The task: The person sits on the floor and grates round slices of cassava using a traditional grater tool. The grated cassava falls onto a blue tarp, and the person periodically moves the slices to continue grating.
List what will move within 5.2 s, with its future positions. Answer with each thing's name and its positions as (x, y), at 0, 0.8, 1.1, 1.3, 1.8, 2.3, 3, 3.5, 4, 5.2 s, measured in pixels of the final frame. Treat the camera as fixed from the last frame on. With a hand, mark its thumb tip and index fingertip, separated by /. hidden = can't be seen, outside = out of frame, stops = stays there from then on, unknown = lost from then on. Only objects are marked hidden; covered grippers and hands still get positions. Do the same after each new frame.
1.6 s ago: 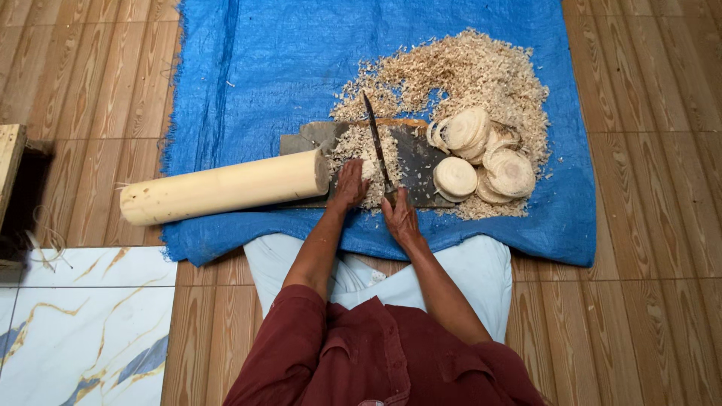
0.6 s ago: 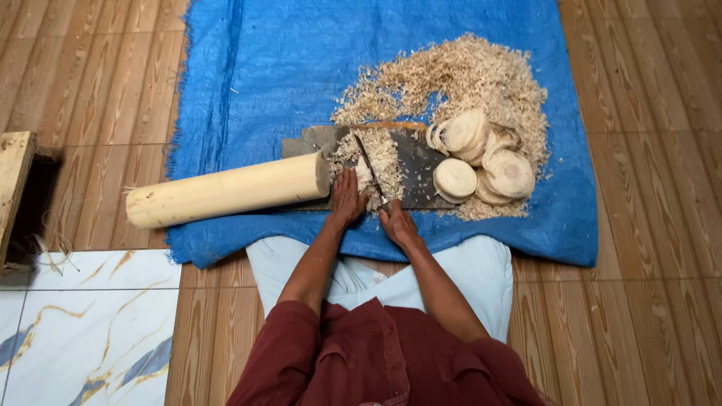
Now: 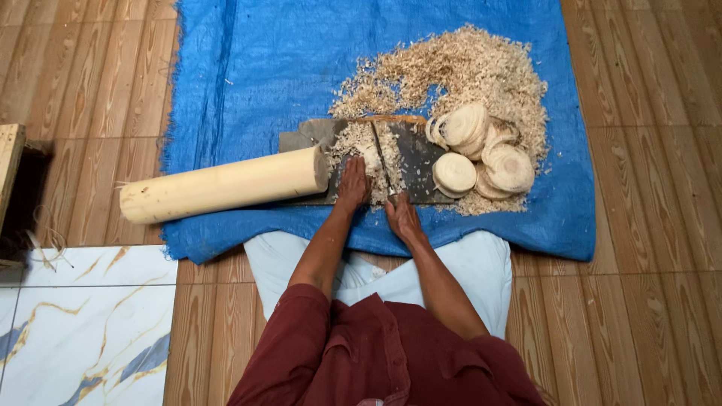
long knife with wooden handle: (381, 162) (375, 165) (378, 164) (386, 148) (383, 143) (375, 148) (384, 163) (377, 163) (372, 164) (375, 151)

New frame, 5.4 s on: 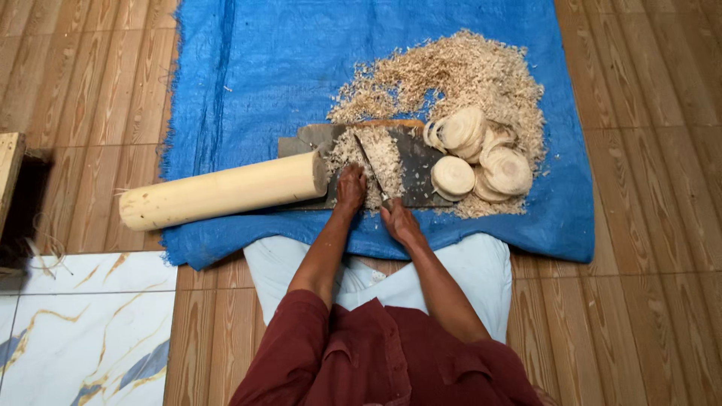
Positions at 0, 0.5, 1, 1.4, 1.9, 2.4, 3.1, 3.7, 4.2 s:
long knife with wooden handle: (370, 169) (387, 162) (380, 164) (371, 169) (367, 172) (375, 165) (370, 164) (368, 152) (365, 165)
left hand: (365, 172)/(364, 163) (374, 176)/(374, 154) (364, 175)/(365, 170) (364, 175)/(361, 168) (364, 179)/(362, 170) (359, 179)/(359, 170) (358, 181)/(356, 183) (359, 180)/(356, 178) (356, 192)/(346, 182)

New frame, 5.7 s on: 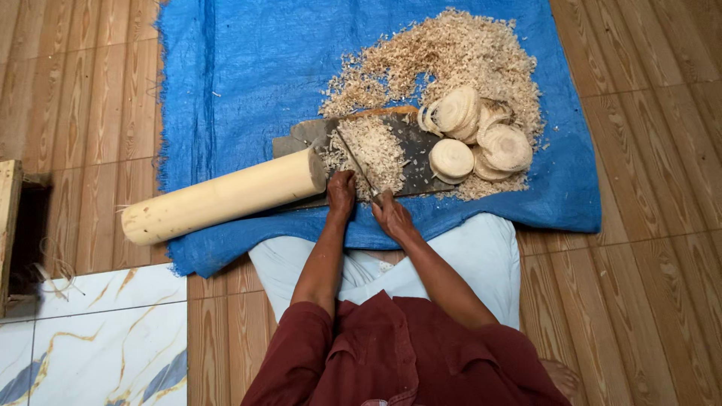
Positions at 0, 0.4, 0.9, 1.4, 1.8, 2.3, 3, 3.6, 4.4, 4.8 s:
long knife with wooden handle: (359, 167) (363, 160) (362, 161) (358, 155) (370, 144) (374, 138) (356, 159) (366, 155) (358, 164) (370, 158)
left hand: (353, 176)/(352, 172) (351, 169)/(340, 160) (352, 176)/(349, 169) (354, 174)/(354, 167) (359, 166)/(337, 150) (356, 175)/(345, 160) (351, 172)/(349, 172) (363, 196)/(345, 178) (354, 173)/(352, 169) (356, 175)/(355, 166)
right hand: (373, 204)/(385, 194) (377, 202)/(390, 195) (375, 202)/(386, 195) (372, 199)/(383, 192) (380, 191)/(390, 185) (383, 191)/(394, 185) (373, 203)/(385, 196) (379, 197)/(389, 191) (374, 204)/(386, 198) (380, 196)/(391, 189)

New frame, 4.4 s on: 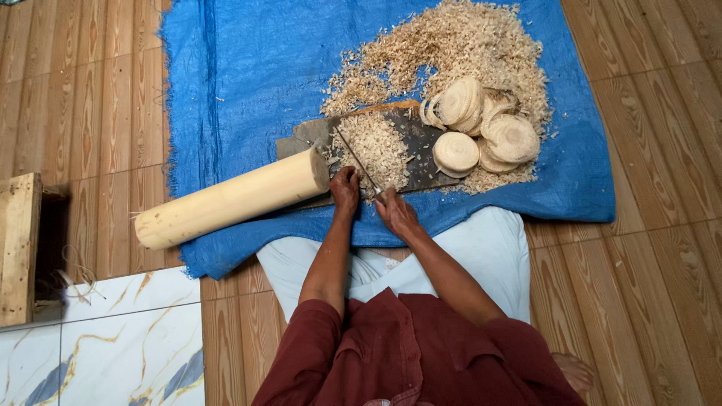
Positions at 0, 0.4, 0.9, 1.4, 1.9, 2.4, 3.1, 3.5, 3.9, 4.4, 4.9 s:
long knife with wooden handle: (359, 164) (370, 157) (375, 154) (384, 153) (396, 151) (390, 144) (372, 162) (363, 161) (378, 150) (373, 161) (369, 153)
left hand: (356, 172)/(354, 168) (357, 175)/(356, 166) (362, 182)/(358, 167) (363, 178)/(358, 165) (366, 183)/(357, 166) (365, 184)/(356, 168) (361, 179)/(356, 172) (359, 176)/(354, 173) stops
right hand: (377, 203)/(388, 196) (383, 195)/(394, 187) (387, 191)/(401, 185) (390, 196)/(402, 187) (396, 195)/(407, 191) (390, 192)/(403, 179) (385, 203)/(395, 193) (379, 204)/(390, 196) (385, 195)/(396, 189) stops

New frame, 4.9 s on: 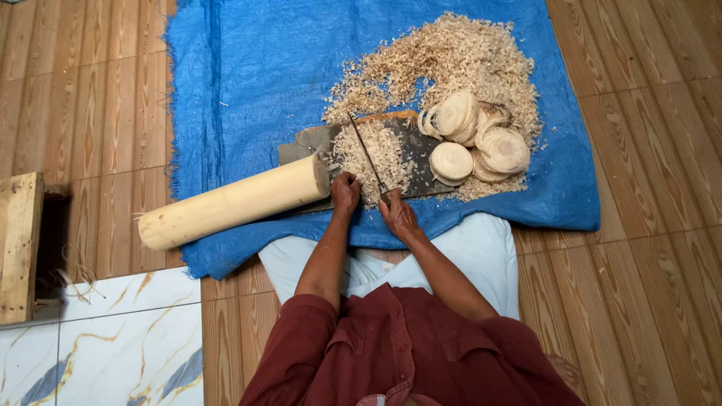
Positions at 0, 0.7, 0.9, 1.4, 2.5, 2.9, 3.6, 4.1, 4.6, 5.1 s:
long knife with wooden handle: (369, 159) (391, 161) (379, 157) (369, 165) (396, 166) stops
left hand: (358, 178)/(354, 177) (357, 180)/(353, 179) (358, 178)/(354, 177) (357, 178)/(354, 177) (379, 174)/(379, 167) (436, 160)/(440, 148) (439, 159)/(437, 146) (430, 156)/(430, 137) (430, 152)/(427, 146) (429, 150)/(428, 144)
right hand: (381, 203)/(391, 196) (392, 198)/(404, 193) (385, 201)/(395, 196) (382, 207)/(393, 197) (416, 191)/(425, 185) (460, 179)/(472, 170) (467, 164)/(479, 158) (455, 153)/(463, 144) (468, 149)/(466, 142) (463, 150)/(462, 144)

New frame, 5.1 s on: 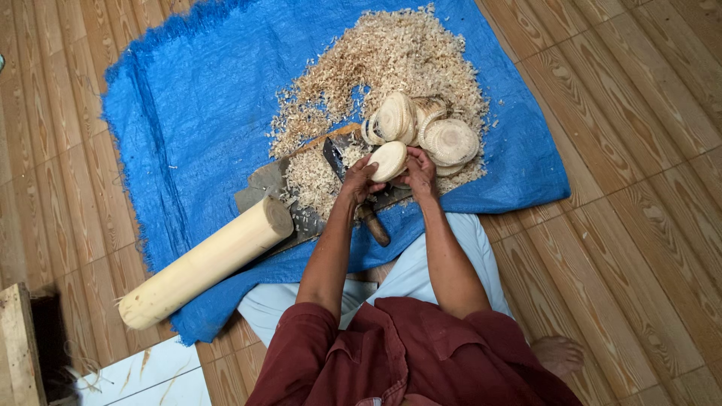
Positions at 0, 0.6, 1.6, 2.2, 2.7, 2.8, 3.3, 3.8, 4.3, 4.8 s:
long knife with wooden handle: (350, 187) (350, 187) (355, 160) (330, 173) (332, 168) (335, 179) (338, 167) (335, 176) (340, 190) (330, 173)
round pale cassava slices: (387, 161) (387, 164) (304, 197) (307, 198) (308, 199) (307, 199) (315, 189) (317, 185) stops
left hand: (375, 163)/(374, 155) (377, 166)/(377, 156) (297, 196)/(289, 187) (300, 197)/(292, 190) (301, 197)/(294, 190) (300, 198)/(294, 192) (308, 186)/(302, 177) (324, 182)/(320, 166) (321, 186)/(324, 170) (324, 189)/(318, 171)
right hand: (407, 155)/(404, 149) (415, 152)/(412, 142) (361, 199)/(366, 184) (345, 212)/(351, 190) (349, 211)/(355, 189) (352, 216)/(357, 195) (354, 205)/(359, 188) (354, 215)/(362, 203) (356, 226)/(365, 210) (343, 207)/(354, 197)

